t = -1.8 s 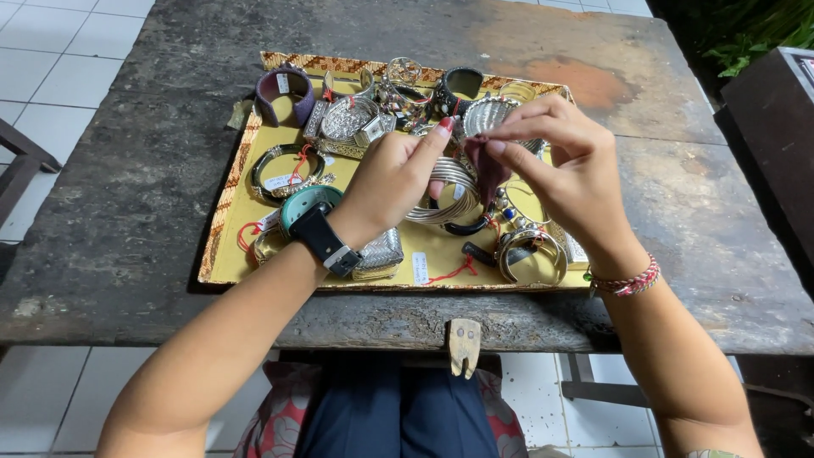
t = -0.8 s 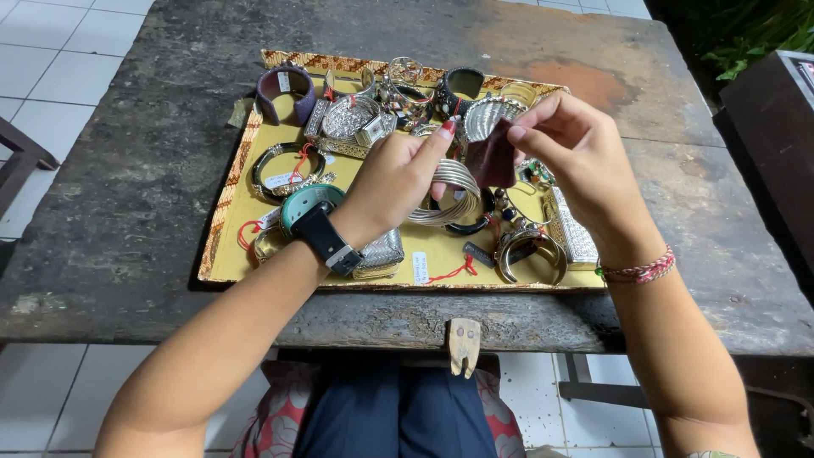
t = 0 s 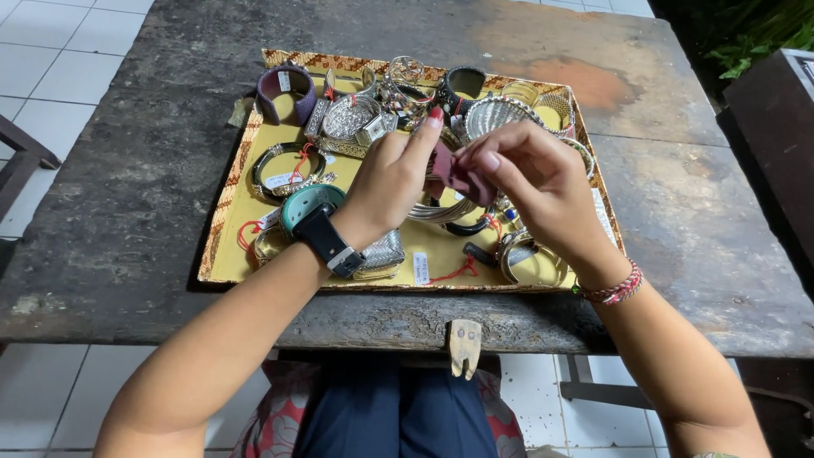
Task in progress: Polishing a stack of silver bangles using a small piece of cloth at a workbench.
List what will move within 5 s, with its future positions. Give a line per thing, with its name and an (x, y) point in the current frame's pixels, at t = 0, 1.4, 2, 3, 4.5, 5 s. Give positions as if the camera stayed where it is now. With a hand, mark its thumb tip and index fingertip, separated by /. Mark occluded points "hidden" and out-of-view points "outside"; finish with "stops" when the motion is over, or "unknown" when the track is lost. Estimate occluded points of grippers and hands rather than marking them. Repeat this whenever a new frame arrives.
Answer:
stack of silver bangles: (444, 200) (445, 219) (443, 185) (440, 192) (435, 193) (432, 183)
small maroon polishing cloth: (460, 176) (466, 213) (465, 175) (460, 153) (472, 184) (476, 190)
left hand: (425, 116)/(436, 188) (463, 138)/(439, 209) (425, 102)/(432, 174) (428, 95)/(463, 177) (436, 116)/(436, 197) (412, 94)/(443, 180)
right hand: (478, 161)/(472, 158) (447, 190)/(463, 225) (466, 170)/(462, 203) (484, 168)/(433, 148) (476, 170)/(446, 193) (480, 161)/(465, 202)

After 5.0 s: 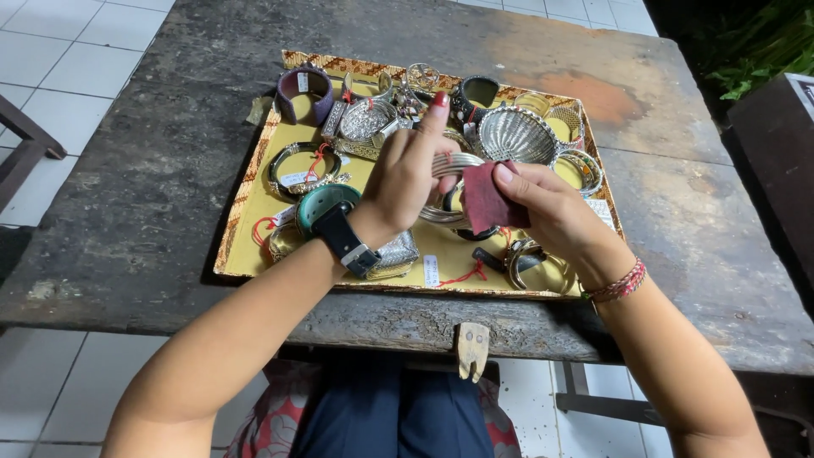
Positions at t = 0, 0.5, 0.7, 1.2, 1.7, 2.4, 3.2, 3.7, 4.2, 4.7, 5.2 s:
stack of silver bangles: (449, 188) (454, 201) (454, 193) (459, 165) (481, 161) (481, 164) (480, 160) (468, 180) (462, 191) (454, 204) (453, 206)
small maroon polishing cloth: (490, 197) (491, 218) (488, 203) (517, 173) (528, 132) (491, 134) (489, 137) (474, 146) (475, 158) (482, 187) (484, 208)
left hand: (436, 102)/(458, 186) (450, 112)/(451, 202) (449, 107)/(449, 191) (445, 98)/(453, 162) (481, 163)/(493, 187) (485, 178)/(505, 177) (483, 172)/(500, 177) (478, 175)/(494, 189) (478, 160)/(488, 179) (479, 149)/(454, 209) (483, 138)/(448, 208)
right hand: (496, 169)/(479, 208) (484, 177)/(476, 229) (492, 152)/(479, 210) (525, 118)/(499, 150) (530, 135)/(542, 107) (521, 148)/(495, 141) (517, 149)/(490, 138) (492, 165)/(477, 139) (490, 159)/(482, 134) (487, 198)/(461, 175) (475, 201)/(467, 214)

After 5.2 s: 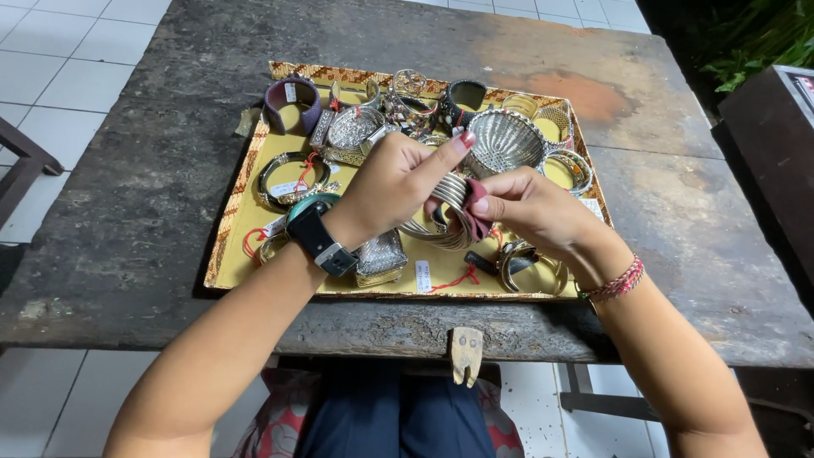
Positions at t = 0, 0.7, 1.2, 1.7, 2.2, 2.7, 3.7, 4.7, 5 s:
stack of silver bangles: (443, 210) (445, 208) (438, 186) (447, 197) (452, 178) (449, 193) (454, 190) (464, 187) (468, 181)
small maroon polishing cloth: (474, 210) (488, 203) (483, 185) (487, 172) (507, 150) (499, 132) (479, 151) (520, 167) (523, 167)
left hand: (468, 141)/(437, 212) (460, 127)/(432, 203) (441, 107)/(425, 183) (455, 130)/(441, 196) (448, 129)/(454, 170) (470, 165)/(476, 200) (463, 155)/(462, 187) (467, 146)/(470, 181) (460, 138)/(466, 174)
right hand: (465, 204)/(457, 217) (479, 211)/(477, 221) (481, 195)/(467, 196) (489, 165)/(473, 174) (518, 132)/(499, 133) (495, 143)/(501, 126) (478, 157)/(472, 140) (490, 154)/(511, 161) (489, 146)/(515, 180)

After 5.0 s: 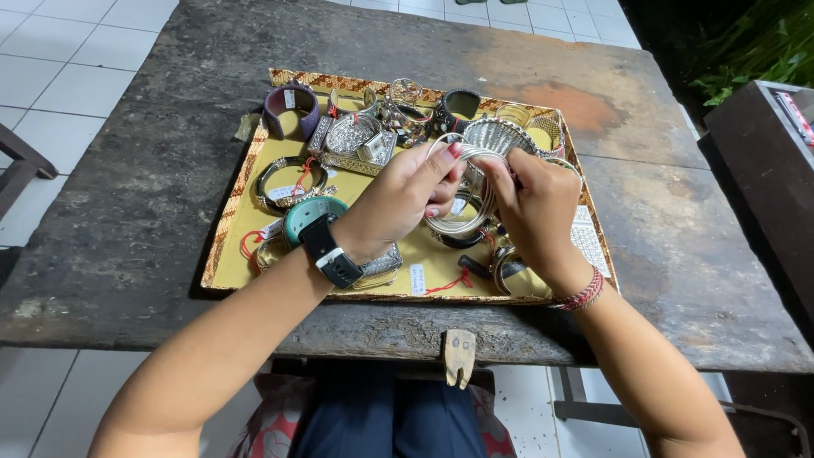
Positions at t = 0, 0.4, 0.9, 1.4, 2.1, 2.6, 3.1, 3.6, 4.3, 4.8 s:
stack of silver bangles: (460, 188) (437, 155) (462, 185) (445, 205) (456, 211) (460, 200) (451, 200) (462, 194) (457, 195) (456, 198)
small maroon polishing cloth: (514, 176) (531, 164) (476, 142) (467, 179) (470, 178) (512, 180) (477, 171) (505, 170) (500, 179) (491, 174)
left hand: (453, 147)/(459, 181) (449, 140)/(467, 162) (463, 183)/(479, 205) (454, 155)/(460, 209) (469, 154)/(472, 204) (464, 154)/(469, 196) (465, 171)/(480, 210) (462, 164)/(472, 197) (464, 170)/(467, 201) (459, 168)/(462, 201)
right hand: (481, 155)/(506, 188) (526, 135)/(507, 137) (498, 145)/(469, 130) (472, 185)/(454, 164) (480, 177)/(468, 167) (480, 170)/(493, 169) (474, 175)/(471, 159) (486, 165)/(494, 163) (481, 169)/(480, 161) (476, 173)/(481, 174)

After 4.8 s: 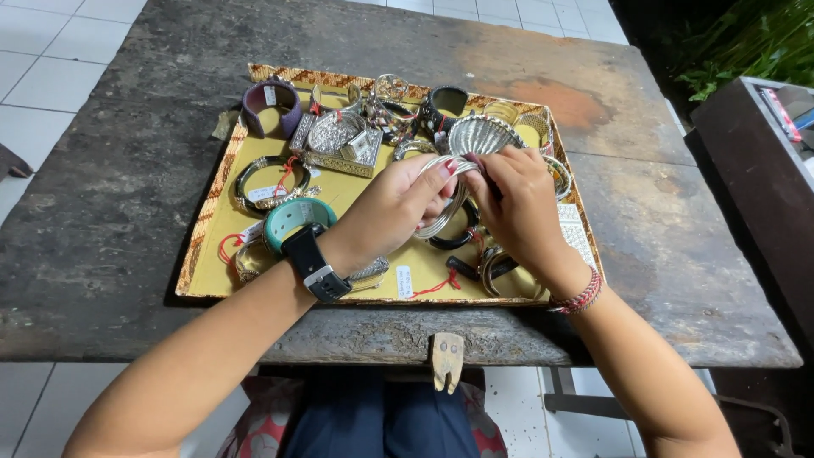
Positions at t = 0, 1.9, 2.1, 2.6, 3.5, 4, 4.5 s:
stack of silver bangles: (445, 195) (439, 185) (438, 183) (445, 204) (430, 219) (431, 222) (436, 221)
small maroon polishing cloth: (481, 169) hidden hidden (472, 171) (459, 218) (462, 212) (456, 204)
left hand: (448, 163)/(451, 197) (459, 189)/(463, 207) (456, 187)/(437, 209) (454, 186)/(446, 226) (458, 172)/(436, 224) (465, 179)/(446, 235) (458, 171)/(442, 228)
right hand: (466, 168)/(471, 169) (482, 177)/(489, 192) (468, 185)/(447, 161) (498, 154)/(504, 158) (459, 217)/(464, 240) (453, 215)/(444, 229) (462, 207)/(478, 230)

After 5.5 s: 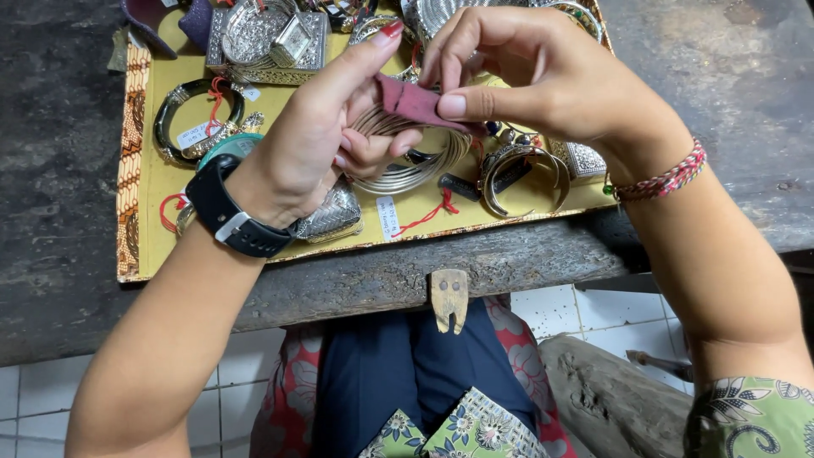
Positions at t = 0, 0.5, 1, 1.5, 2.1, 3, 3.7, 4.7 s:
stack of silver bangles: (407, 142) (404, 141) (407, 129) (388, 85) (374, 77) (406, 84) (396, 114) (367, 35)
small maroon polishing cloth: (421, 103) (415, 101) (443, 91) (429, 65) (426, 50) (448, 8) (444, 49) outside
left hand: (386, 35)/(415, 95) (394, 36)/(422, 102) (393, 57)/(367, 132) outside/(303, 96) outside/(323, 92) (388, 59)/(430, 85) (431, 115)/(460, 146) (342, 19)/(394, 65)
right hand: (443, 107)/(451, 92) (435, 103)/(442, 88) (450, 80)/(449, 77) (457, 62)/(455, 65) (417, 83)/(455, 31) (451, 33)/(452, 6) (463, 21)/(444, 18) outside/(491, 9)

